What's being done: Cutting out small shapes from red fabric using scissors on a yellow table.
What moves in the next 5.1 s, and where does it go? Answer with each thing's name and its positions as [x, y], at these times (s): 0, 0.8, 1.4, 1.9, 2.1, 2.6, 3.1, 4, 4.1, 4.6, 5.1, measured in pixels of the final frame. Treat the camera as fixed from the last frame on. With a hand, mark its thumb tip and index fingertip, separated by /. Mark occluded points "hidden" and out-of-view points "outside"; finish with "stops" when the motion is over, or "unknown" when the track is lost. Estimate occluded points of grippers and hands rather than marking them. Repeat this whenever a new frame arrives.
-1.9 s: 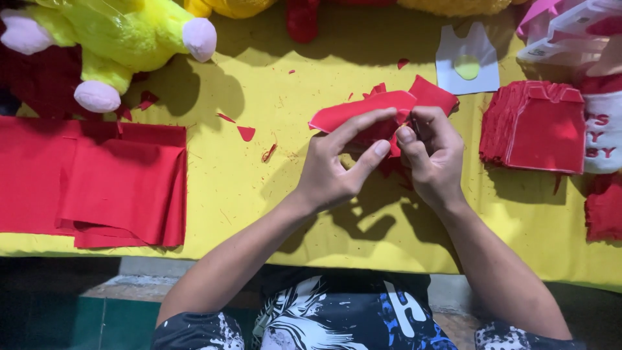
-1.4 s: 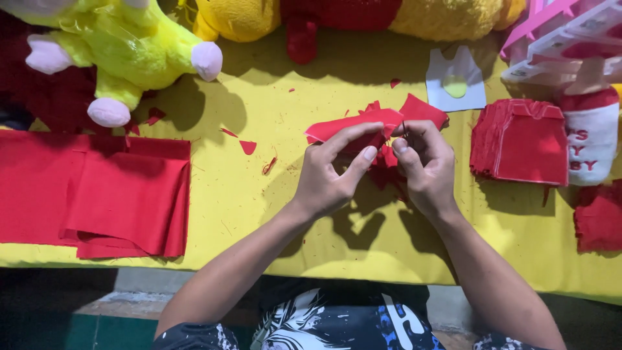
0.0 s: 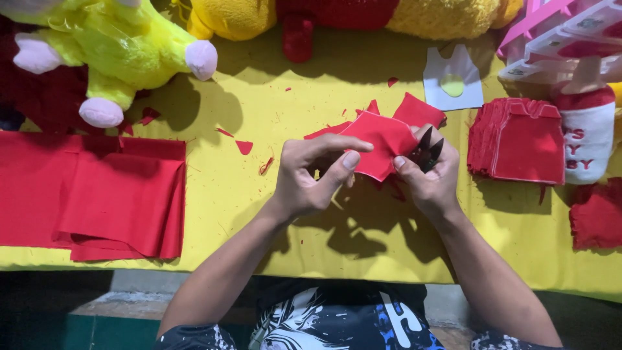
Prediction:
black thread snips: [427, 153] [414, 156] [418, 151] [399, 158] [400, 159] [390, 163] [394, 162] [398, 167] stops
small red fabric piece with chalk outline: [377, 144] [370, 186] [368, 184] [356, 183] [356, 181] [349, 175] [350, 174] [355, 177] stops
left hand: [358, 154]/[371, 149] [375, 172]/[373, 158] [358, 158]/[368, 165] [361, 170]/[371, 163] [364, 166]/[372, 155] [365, 164]/[372, 151] [365, 164]/[372, 153] [371, 174]/[381, 161] stops
right hand: [395, 156]/[402, 152] [380, 173]/[378, 148] [384, 167]/[386, 144] [401, 165]/[376, 144] [402, 169]/[387, 147] [383, 170]/[379, 155] [387, 168]/[383, 157] [385, 170]/[383, 167] stops

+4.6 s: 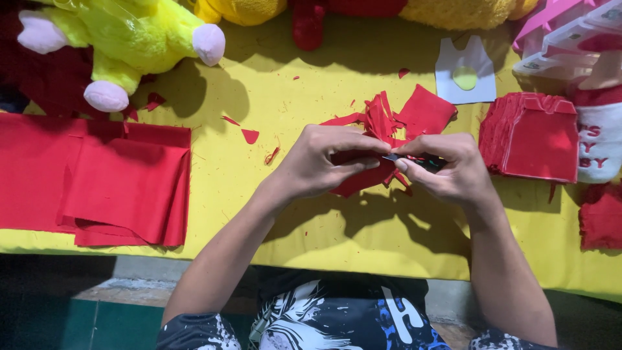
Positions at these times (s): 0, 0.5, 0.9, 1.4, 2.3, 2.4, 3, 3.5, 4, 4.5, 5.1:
small red fabric piece with chalk outline: [364, 169] [364, 169] [364, 170] [366, 167] [371, 166] [371, 165] [376, 165] [379, 165] stops
left hand: [379, 165]/[389, 152] [382, 166]/[392, 153] [382, 166]/[391, 152] [376, 161]/[387, 151] [379, 157]/[386, 145] [379, 157]/[386, 144] [384, 159]/[390, 146] [388, 158]/[392, 141] [388, 155]/[389, 135] [390, 157]/[390, 134] [384, 143]/[389, 129]
right hand: [395, 160]/[393, 155] [395, 163]/[393, 156] [396, 161]/[393, 156] [396, 160]/[394, 152] [399, 157]/[396, 148] [399, 157]/[395, 148] [398, 156]/[395, 148] [401, 154]/[398, 148] [401, 154]/[400, 147] [400, 153]/[398, 144] [400, 149]/[397, 142]

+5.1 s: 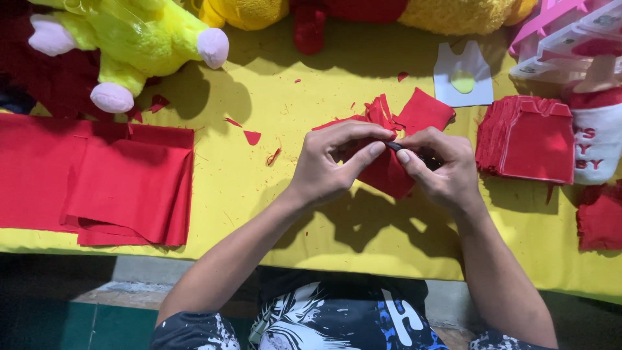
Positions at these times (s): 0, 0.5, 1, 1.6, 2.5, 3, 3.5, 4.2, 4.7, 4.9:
left hand: [384, 144]/[390, 130] [386, 149]/[391, 132] [390, 155]/[392, 135] [390, 154]/[391, 132] [390, 155]/[392, 133] [391, 155]/[392, 130] stops

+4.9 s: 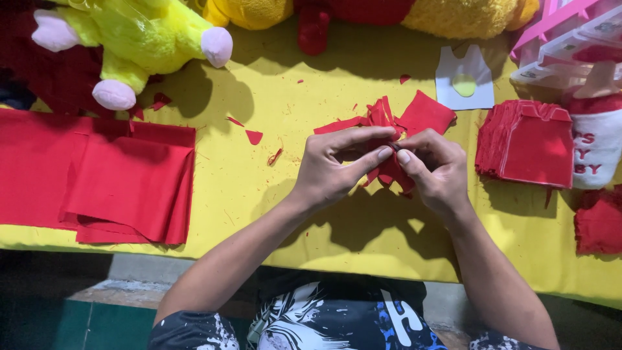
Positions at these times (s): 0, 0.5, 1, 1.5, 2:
black thread snips: [399, 148] [399, 149] [413, 143] [426, 122] [401, 148]
small red fabric piece with chalk outline: [389, 165] [390, 166] [390, 166] [382, 168] [366, 165]
left hand: [391, 152]/[393, 128] [393, 152]/[392, 128] [389, 146]/[390, 121] [380, 140]/[384, 111] [369, 139]/[381, 116]
right hand: [401, 150]/[398, 143] [401, 150]/[397, 143] [413, 143]/[406, 128] [419, 124]/[422, 111] [392, 149]/[397, 135]

